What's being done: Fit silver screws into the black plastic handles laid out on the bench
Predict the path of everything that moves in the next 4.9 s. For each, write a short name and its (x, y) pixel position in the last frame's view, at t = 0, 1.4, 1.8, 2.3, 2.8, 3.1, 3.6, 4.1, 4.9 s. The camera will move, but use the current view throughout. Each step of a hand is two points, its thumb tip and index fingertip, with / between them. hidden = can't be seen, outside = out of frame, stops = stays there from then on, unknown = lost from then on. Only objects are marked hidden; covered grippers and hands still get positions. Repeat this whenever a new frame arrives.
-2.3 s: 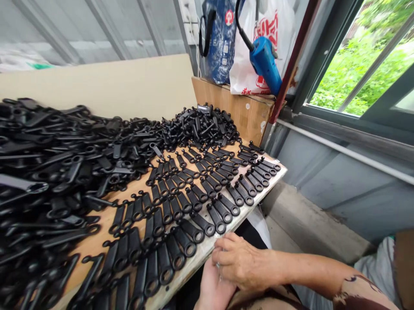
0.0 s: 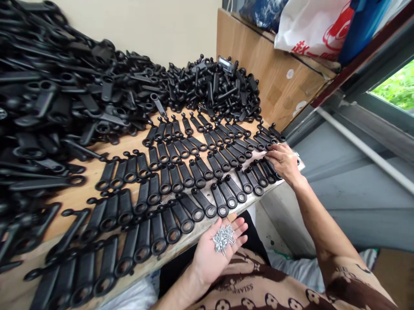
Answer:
handful of silver screws: (224, 238) (220, 260) (222, 252) (222, 244) (221, 247) (218, 243) (218, 242) (218, 240) (215, 246)
left hand: (223, 221)/(234, 216) (217, 234)/(235, 230) (221, 229)/(231, 227) (224, 224)/(227, 223) (219, 225)/(228, 224) (217, 224)/(231, 220) (216, 223)/(231, 220) (216, 222)/(232, 220) (215, 226)/(229, 222)
right hand: (268, 156)/(265, 157) (239, 248)/(236, 252) (236, 246)/(234, 243) (232, 241)/(231, 234) (233, 237)/(232, 237) (252, 150)/(248, 153) (240, 132)/(237, 133) (238, 133)/(235, 135) (238, 146)/(235, 143)

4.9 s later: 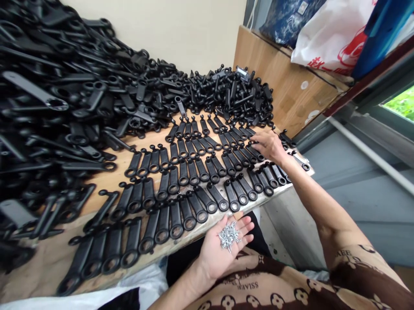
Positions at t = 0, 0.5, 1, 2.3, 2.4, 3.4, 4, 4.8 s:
handful of silver screws: (228, 235) (225, 243) (228, 246) (236, 231) (236, 230) (235, 231) (234, 231) (232, 237)
left hand: (228, 218)/(241, 215) (229, 222)/(237, 220) (234, 225)/(240, 222) (237, 211)/(248, 212) (237, 211)/(248, 211) (237, 212)/(247, 212) (236, 213)/(246, 213) (232, 219)/(244, 216)
right hand: (252, 147)/(249, 144) (234, 252)/(231, 248) (237, 251)/(234, 250) (285, 160)/(279, 160) (280, 160)/(272, 160) (269, 166)/(261, 162) (265, 166)/(257, 162) (262, 165)/(258, 164)

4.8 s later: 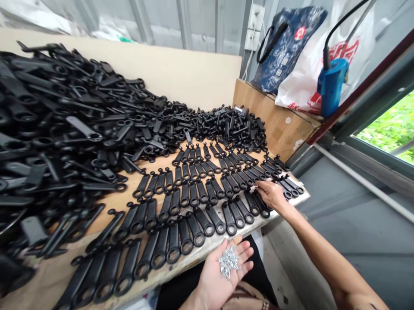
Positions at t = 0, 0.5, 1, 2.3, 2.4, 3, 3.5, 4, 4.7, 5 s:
handful of silver screws: (228, 261) (227, 261) (227, 267) (223, 260) (222, 259) (217, 265) (220, 259) (221, 258) (219, 258) (215, 262)
left hand: (228, 241)/(241, 238) (227, 241)/(239, 239) (232, 243)/(240, 241) (221, 240)/(233, 242) (221, 239)/(233, 241) (219, 242)/(226, 246) (219, 238)/(233, 236) (220, 237)/(235, 236) (218, 237)/(233, 236) (214, 242)/(227, 239)
right hand: (257, 187)/(254, 186) (259, 190)/(255, 189) (238, 276)/(237, 272) (235, 250)/(233, 251) (235, 243)/(235, 244) (229, 264)/(222, 270) (252, 176)/(249, 173) (248, 163)/(247, 163) (248, 166)/(248, 166) (234, 239)/(229, 241)

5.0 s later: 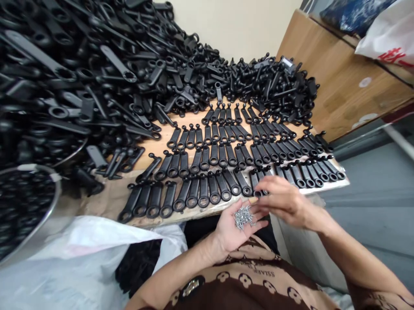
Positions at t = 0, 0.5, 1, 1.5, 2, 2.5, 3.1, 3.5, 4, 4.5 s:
handful of silver screws: (243, 216) (245, 227) (247, 226) (244, 219) (244, 223) (249, 261) (235, 280) (221, 273) (222, 242) (229, 212)
left hand: (243, 200)/(256, 201) (245, 209)/(256, 209) (247, 207)/(258, 209) (245, 204)/(253, 204) (245, 204)/(256, 206) (248, 236)/(260, 242) (232, 254)/(244, 252) (222, 250)/(233, 244) (220, 224)/(234, 219) (230, 198)/(241, 193)
right hand: (269, 203)/(261, 204) (263, 228)/(258, 230) (263, 228)/(261, 231) (258, 224)/(255, 225) (258, 226)/(255, 227) (272, 259)/(263, 258) (263, 264)/(256, 258) (251, 255)/(247, 253) (250, 226)/(241, 223) (253, 200)/(248, 202)

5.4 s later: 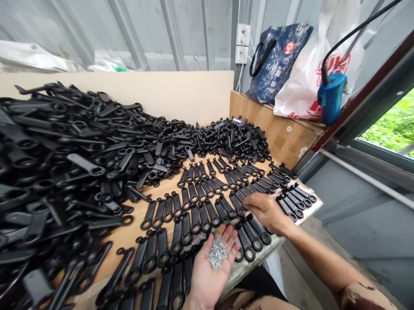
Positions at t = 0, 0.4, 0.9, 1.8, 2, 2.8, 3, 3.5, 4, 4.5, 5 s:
handful of silver screws: (217, 252) (212, 253) (215, 258) (218, 276) (220, 280) (217, 283) (217, 277) (218, 294) (222, 302) (217, 280) (217, 267)
left hand: (214, 237)/(223, 227) (209, 240)/(217, 228) (211, 243)/(219, 231) (213, 257)/(224, 246) (216, 259)/(226, 249) (216, 258)/(222, 254) (217, 255)/(221, 253) (219, 266)/(225, 261) (218, 271)/(221, 270) (214, 258)/(225, 249) (215, 246)/(225, 240)
right hand: (247, 205)/(243, 209) (261, 200)/(259, 204) (264, 203)/(263, 206) (262, 211)/(258, 210) (252, 239)/(244, 236) (230, 277)/(219, 275) (227, 276)/(226, 278) (231, 289)/(227, 288) (229, 297)/(225, 302) (253, 189)/(250, 190) (244, 181)/(242, 184)

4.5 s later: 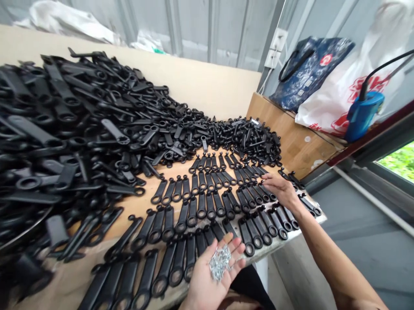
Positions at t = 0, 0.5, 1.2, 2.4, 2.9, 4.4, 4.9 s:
handful of silver screws: (220, 262) (220, 251) (223, 256) (220, 285) (223, 278) (226, 275) (224, 266)
left hand: (219, 242)/(231, 236) (220, 232)/(231, 228) (219, 238)/(232, 233) (220, 257)/(228, 253) (218, 250)/(228, 248) (223, 252)/(234, 248) (223, 247)/(234, 239)
right hand: (265, 188)/(261, 188) (254, 180)/(251, 182) (252, 186)/(248, 185) (225, 280)/(219, 273) (235, 263)/(226, 266) (246, 256)/(240, 256) (267, 205)/(262, 207)

